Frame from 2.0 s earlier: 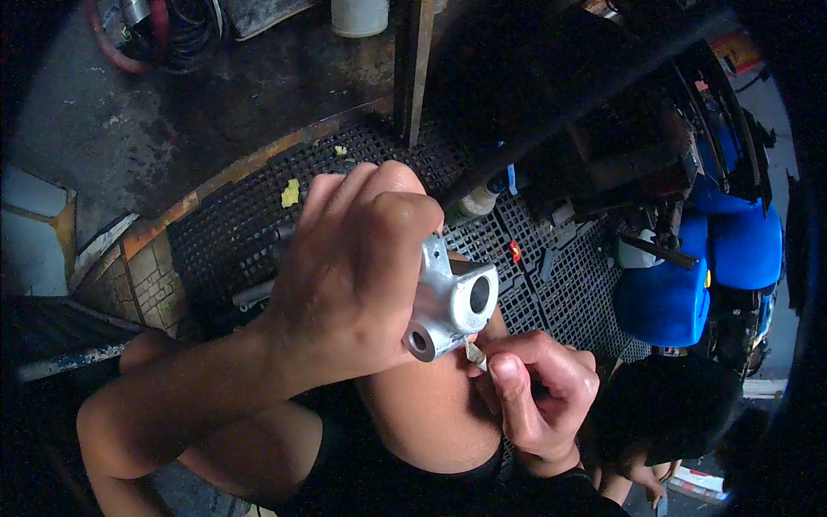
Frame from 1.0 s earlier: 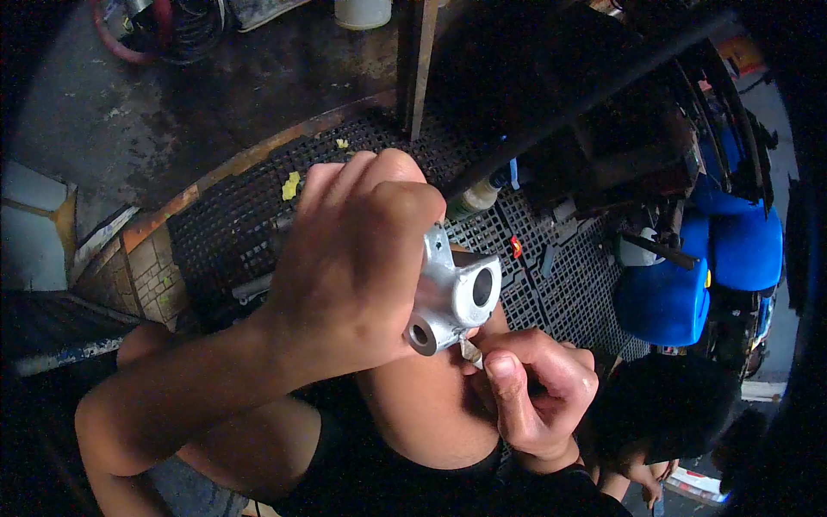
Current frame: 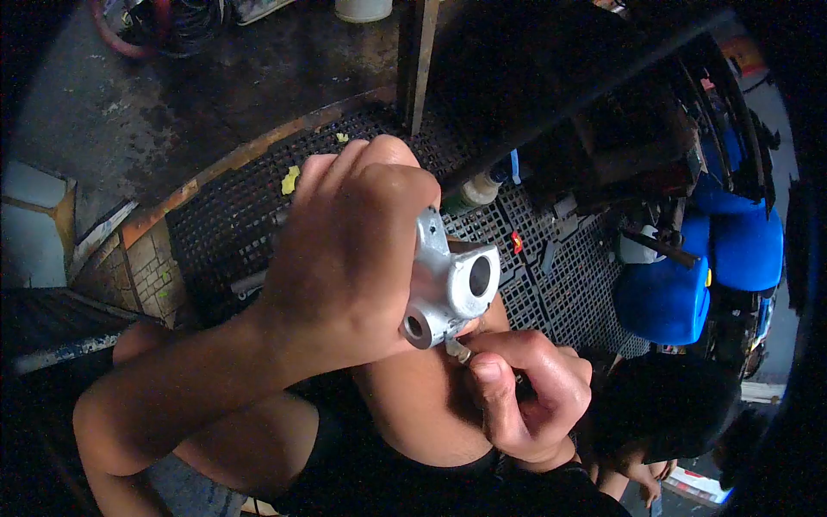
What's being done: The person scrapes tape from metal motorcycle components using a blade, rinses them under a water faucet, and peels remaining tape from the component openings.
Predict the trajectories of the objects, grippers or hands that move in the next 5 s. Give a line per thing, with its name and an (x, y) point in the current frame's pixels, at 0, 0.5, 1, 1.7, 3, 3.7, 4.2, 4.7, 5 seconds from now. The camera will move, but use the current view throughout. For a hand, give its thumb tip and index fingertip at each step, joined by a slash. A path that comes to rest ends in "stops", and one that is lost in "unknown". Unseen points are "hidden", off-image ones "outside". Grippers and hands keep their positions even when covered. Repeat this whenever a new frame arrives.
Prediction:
silver motorcycle fork leg: (441, 271) (444, 267) (445, 266) (438, 263) (459, 250) (457, 260) (459, 263) (456, 265) (452, 266)
small scraping blade: (459, 350) (458, 346) (463, 342) (452, 343) (499, 305) (494, 319) (487, 329) (484, 320) (480, 330)
left hand: (469, 286)/(431, 198) (458, 267)/(422, 190) (461, 272)/(426, 189) (460, 272)/(418, 185) (462, 303)/(456, 170) (458, 300)/(454, 175) (463, 297)/(459, 170) (468, 298)/(455, 181) (474, 297)/(449, 189)
right hand: (465, 353)/(466, 350) (475, 351)/(469, 353) (462, 349)/(466, 351) (475, 347)/(463, 347) (494, 316)/(520, 300) (488, 327)/(515, 323) (480, 333)/(507, 319) (481, 333)/(510, 319) (471, 340)/(504, 328)

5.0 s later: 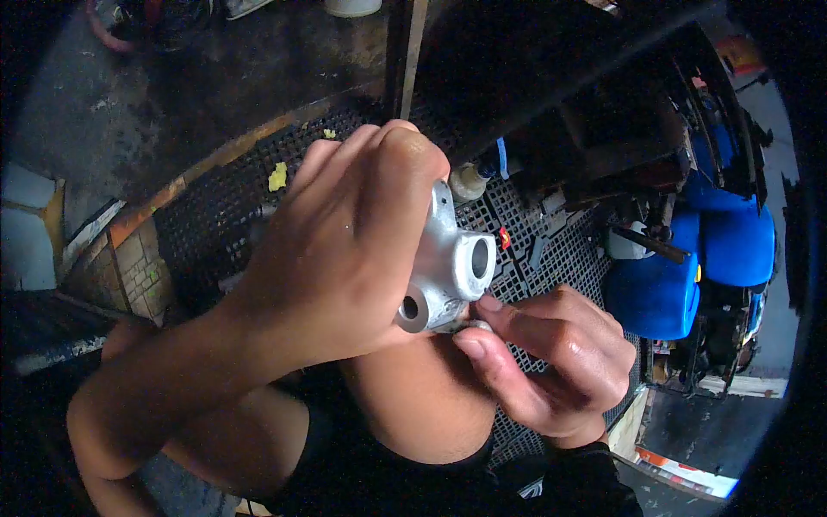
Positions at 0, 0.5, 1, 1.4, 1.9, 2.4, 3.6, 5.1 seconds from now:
silver motorcycle fork leg: (441, 260) (445, 262) (442, 260) (443, 257) (446, 254) (458, 239) (449, 259) (443, 276)
small scraping blade: (470, 326) (481, 312) (478, 308) (483, 305) (479, 303) (492, 280) (485, 303) (476, 319)
left hand: (463, 292)/(438, 179) (471, 293)/(445, 180) (463, 290)/(441, 173) (469, 279)/(439, 166) (466, 276)/(414, 166) (441, 266)/(414, 151) (461, 285)/(430, 160) (475, 300)/(445, 189)
right hand: (461, 336)/(496, 323) (463, 323)/(505, 317) (452, 318)/(498, 310) (476, 311)/(515, 307) (479, 310)/(512, 312) (489, 287)/(516, 292) (484, 316)/(511, 313) (481, 335)/(508, 324)

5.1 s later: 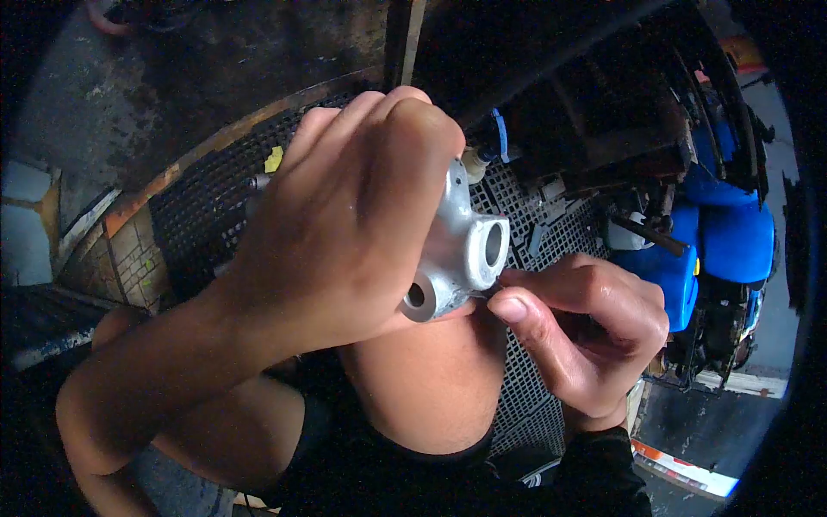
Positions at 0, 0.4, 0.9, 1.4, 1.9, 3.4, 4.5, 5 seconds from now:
left hand: (484, 275)/(458, 146) (476, 263)/(455, 150) (485, 261)/(462, 144) (480, 267)/(458, 150) (490, 265)/(472, 150) (482, 250)/(472, 155) (496, 281)/(474, 168) (489, 289)/(473, 155)
right hand: (492, 312)/(520, 301) (486, 324)/(513, 312) (491, 303)/(511, 300) (477, 311)/(498, 305) (481, 308)/(512, 300) (482, 316)/(502, 304) (485, 315)/(519, 307) (482, 312)/(520, 298)

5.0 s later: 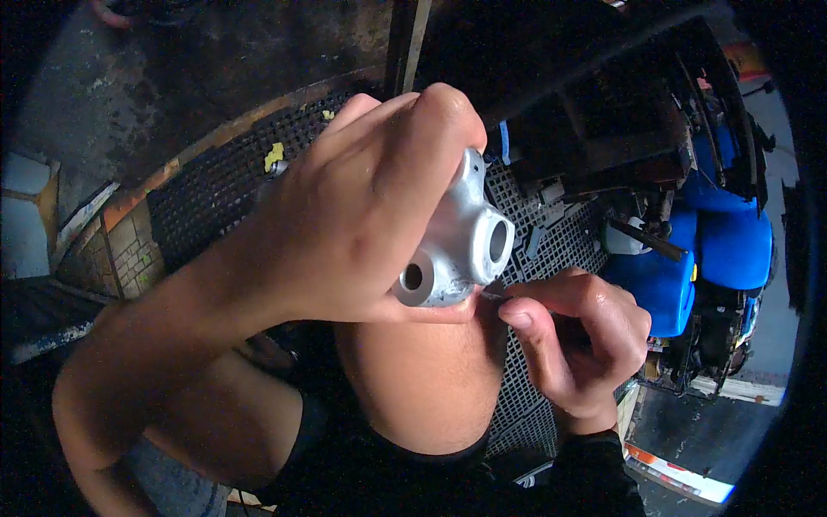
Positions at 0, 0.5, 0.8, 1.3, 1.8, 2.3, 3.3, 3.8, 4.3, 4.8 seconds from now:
silver motorcycle fork leg: (454, 238) (461, 242) (461, 243) (459, 245) (461, 243) (448, 195) (432, 218) (441, 222) stops
small scraping blade: (495, 297) (491, 297) (492, 306) (495, 298) (502, 302) (552, 280) (463, 280) (468, 289) stops
left hand: (489, 293)/(476, 158) (486, 279)/(482, 161) (489, 284)/(482, 163) (494, 308)/(474, 165) (494, 310)/(479, 165) (466, 262)/(462, 137) (461, 291)/(459, 140) (466, 295)/(463, 150) (454, 280)/(457, 157) (463, 286)/(457, 151)
right hand: (481, 316)/(519, 302) (487, 312)/(525, 300) (490, 318)/(524, 304) (490, 314)/(523, 303) (491, 311)/(514, 302) (520, 298)/(556, 281) (477, 290)/(516, 285) (478, 296)/(515, 288) (474, 308)/(512, 303) (474, 302)/(501, 305)

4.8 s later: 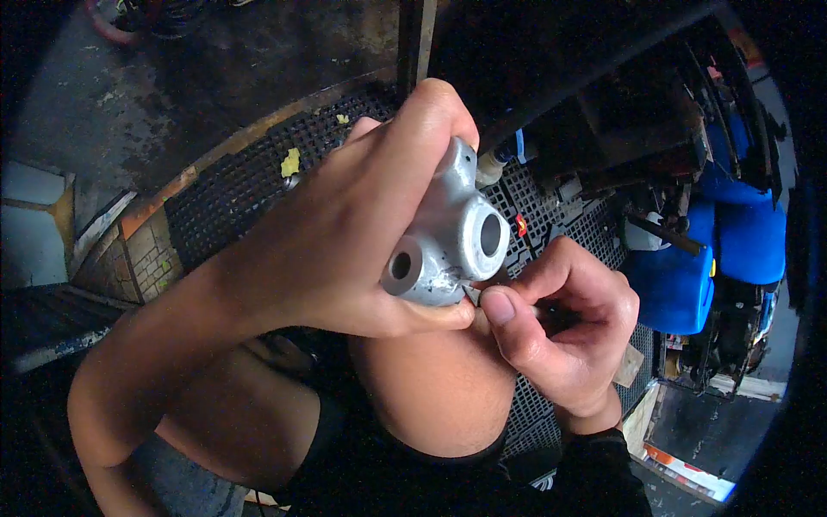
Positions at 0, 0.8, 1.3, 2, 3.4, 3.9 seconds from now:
silver motorcycle fork leg: (445, 230) (467, 203) stops
small scraping blade: (473, 295) (524, 257) (517, 249) stops
left hand: (474, 291)/(460, 157) (470, 255)/(455, 134) (471, 247)/(459, 128) (469, 246)/(461, 129) (472, 245)/(454, 130) (476, 240)/(460, 129)
right hand: (484, 308)/(512, 310) (527, 276)/(563, 275) (518, 262)/(556, 259) (516, 266)/(552, 263) stops

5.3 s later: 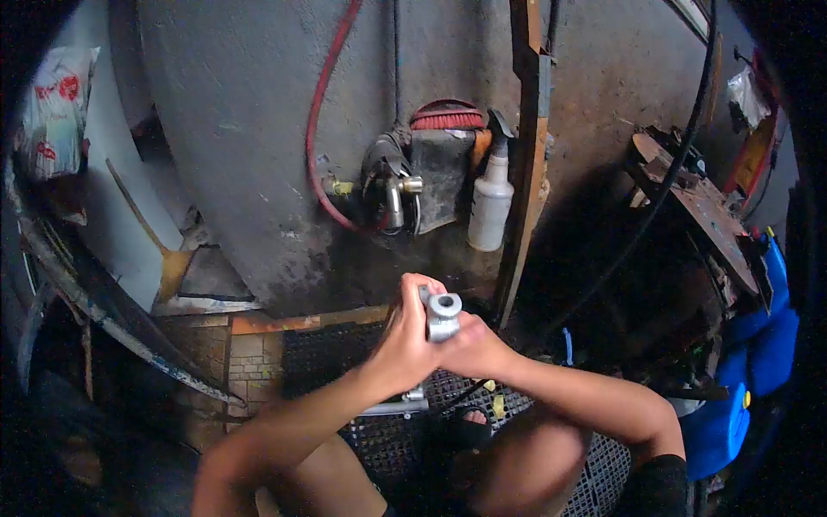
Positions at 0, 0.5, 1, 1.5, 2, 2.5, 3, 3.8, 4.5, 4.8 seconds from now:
silver motorcycle fork leg: (439, 323) (403, 296) (397, 303) (407, 295) (404, 294) (412, 306) (402, 302) (443, 287) (457, 276) (465, 273)
left hand: (475, 330)/(435, 290) (472, 156)/(451, 132) (403, 268)/(379, 283) (395, 257)/(397, 283) (388, 251)/(395, 274) (403, 259)/(378, 270) (370, 266)/(383, 289) (390, 281)/(388, 296) (414, 284)/(395, 270) (383, 258)/(396, 263)
right hand: (418, 355)/(420, 324) (394, 290)/(406, 282) (385, 300)/(400, 290) (396, 290)/(413, 287) (394, 289)/(410, 290) (398, 288)/(412, 291) (395, 308)/(408, 291) (503, 261)/(501, 264) (517, 258)/(521, 266) (521, 257)/(521, 266)

